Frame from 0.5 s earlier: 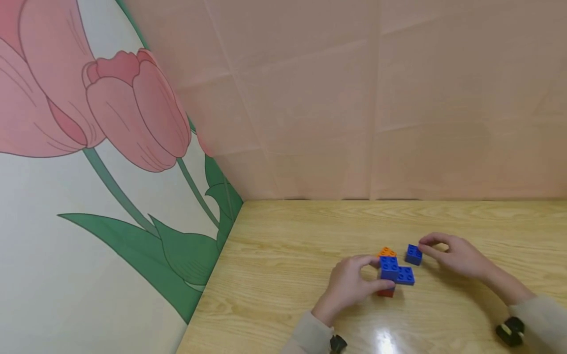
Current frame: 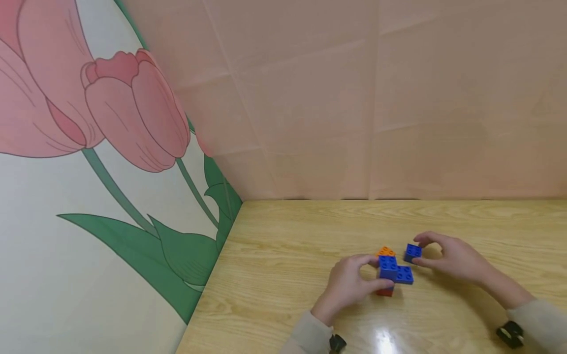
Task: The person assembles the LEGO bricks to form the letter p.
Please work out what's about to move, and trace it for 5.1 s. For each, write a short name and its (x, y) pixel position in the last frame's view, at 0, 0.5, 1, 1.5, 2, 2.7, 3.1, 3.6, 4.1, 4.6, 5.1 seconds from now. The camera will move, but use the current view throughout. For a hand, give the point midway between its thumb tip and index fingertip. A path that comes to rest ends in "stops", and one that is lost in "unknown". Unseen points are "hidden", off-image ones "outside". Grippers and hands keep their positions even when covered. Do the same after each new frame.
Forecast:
small blue square brick: (413, 254) (416, 251) (419, 249) (418, 256) (417, 265) (414, 268) stops
right hand: (424, 251) (427, 250) (430, 249) (431, 256) (433, 266) (428, 271) (427, 272) (427, 265) (411, 245) (398, 254) (397, 254)

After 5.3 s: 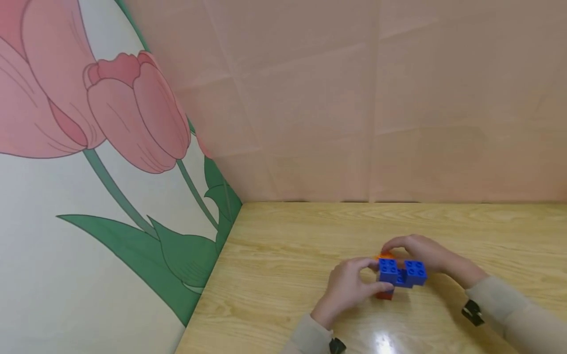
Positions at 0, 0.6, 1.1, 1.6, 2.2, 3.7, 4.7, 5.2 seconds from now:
long orange brick: (385, 256) (389, 248) (397, 241) (401, 243) (401, 254) (397, 265) (397, 268) (396, 260)
right hand: (398, 258) (407, 251) (416, 244) (422, 247) (424, 260) (409, 268) (429, 279) (426, 273)

